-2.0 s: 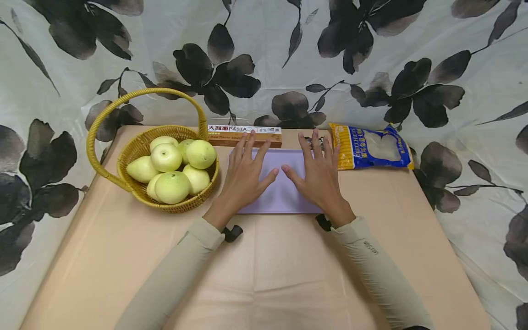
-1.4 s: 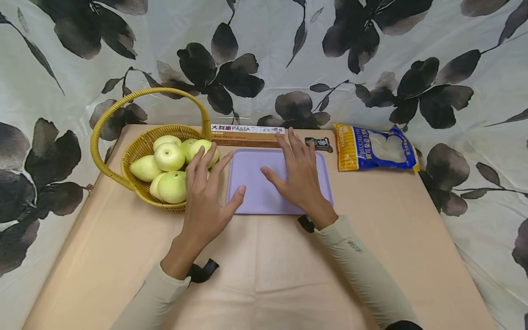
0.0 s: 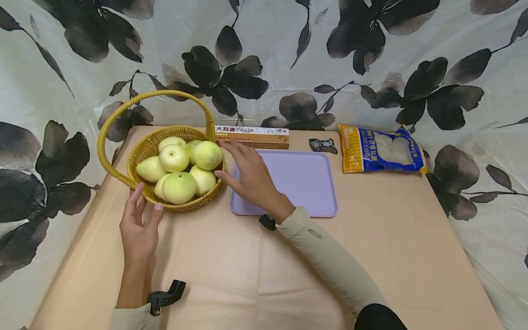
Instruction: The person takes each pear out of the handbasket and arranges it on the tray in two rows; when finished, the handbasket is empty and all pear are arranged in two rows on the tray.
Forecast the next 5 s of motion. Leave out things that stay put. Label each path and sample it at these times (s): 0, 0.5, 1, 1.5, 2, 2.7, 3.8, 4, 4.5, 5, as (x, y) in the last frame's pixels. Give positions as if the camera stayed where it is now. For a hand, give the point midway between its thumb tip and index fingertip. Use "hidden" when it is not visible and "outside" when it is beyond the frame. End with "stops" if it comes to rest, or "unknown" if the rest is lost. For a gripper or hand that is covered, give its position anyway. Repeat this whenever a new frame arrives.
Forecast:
pale green pear: (208, 155) (207, 155) (206, 156) (216, 151) (244, 151) (244, 158) (249, 155) stops
right hand: (215, 157) (202, 157) (199, 153) (210, 149) (238, 148) (241, 156) (250, 155) stops

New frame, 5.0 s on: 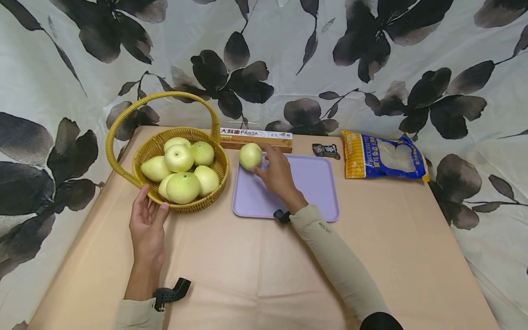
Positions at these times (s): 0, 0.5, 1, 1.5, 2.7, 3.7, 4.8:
round green pear: (184, 188) (184, 188) (184, 188) (183, 187) (251, 153) (275, 157) (274, 158)
right hand: (252, 156) (215, 167) (181, 185) (177, 185) (248, 152) (272, 153) (207, 167)

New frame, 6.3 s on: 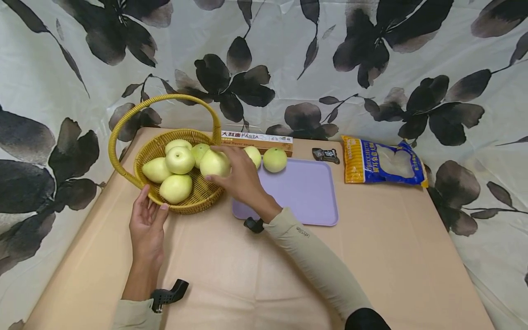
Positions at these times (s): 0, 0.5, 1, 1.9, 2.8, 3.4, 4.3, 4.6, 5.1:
pale green pear: (214, 165) (248, 155) (286, 150) (298, 165) (303, 163) (299, 165) stops
right hand: (206, 162) (242, 152) (283, 147) (294, 160) (299, 157) (301, 162) (302, 163) (305, 163) (296, 154)

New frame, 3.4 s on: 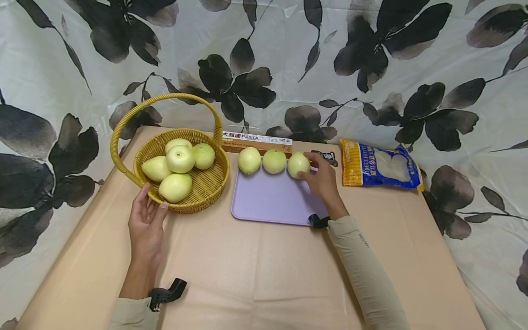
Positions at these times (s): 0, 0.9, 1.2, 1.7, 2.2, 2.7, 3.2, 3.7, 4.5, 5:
pale green pear: (181, 159) (181, 159) (181, 159) (181, 159) (181, 159) (181, 159) (181, 159) (180, 160) (189, 159) (218, 160)
right hand: (301, 163) (301, 164) (304, 165) (296, 155) (259, 153) (223, 159) (187, 162) (171, 158) (181, 156) (212, 158)

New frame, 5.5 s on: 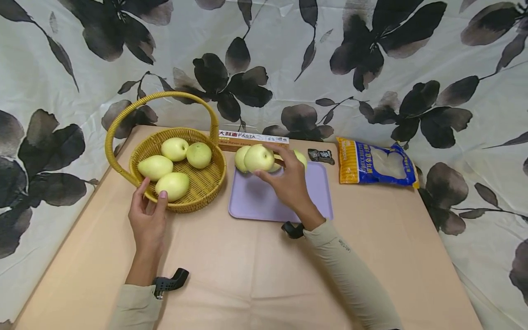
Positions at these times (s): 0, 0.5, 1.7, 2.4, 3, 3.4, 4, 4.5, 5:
pale green pear: (259, 159) (301, 160) (322, 165) stops
right hand: (256, 158) (301, 156) (324, 161) (323, 167) (325, 166) (295, 162) (219, 173) (173, 176) (163, 180)

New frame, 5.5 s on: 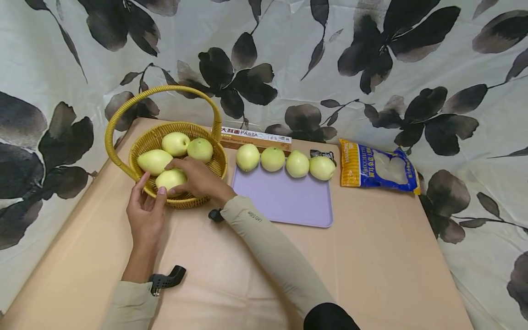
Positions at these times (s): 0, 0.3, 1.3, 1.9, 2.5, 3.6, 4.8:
pale green pear: (172, 182) (173, 173) (201, 165) (232, 168) (246, 180) (244, 182) (249, 182)
right hand: (164, 182) (165, 170) (197, 162) (228, 166) (244, 177) (247, 183) (195, 156)

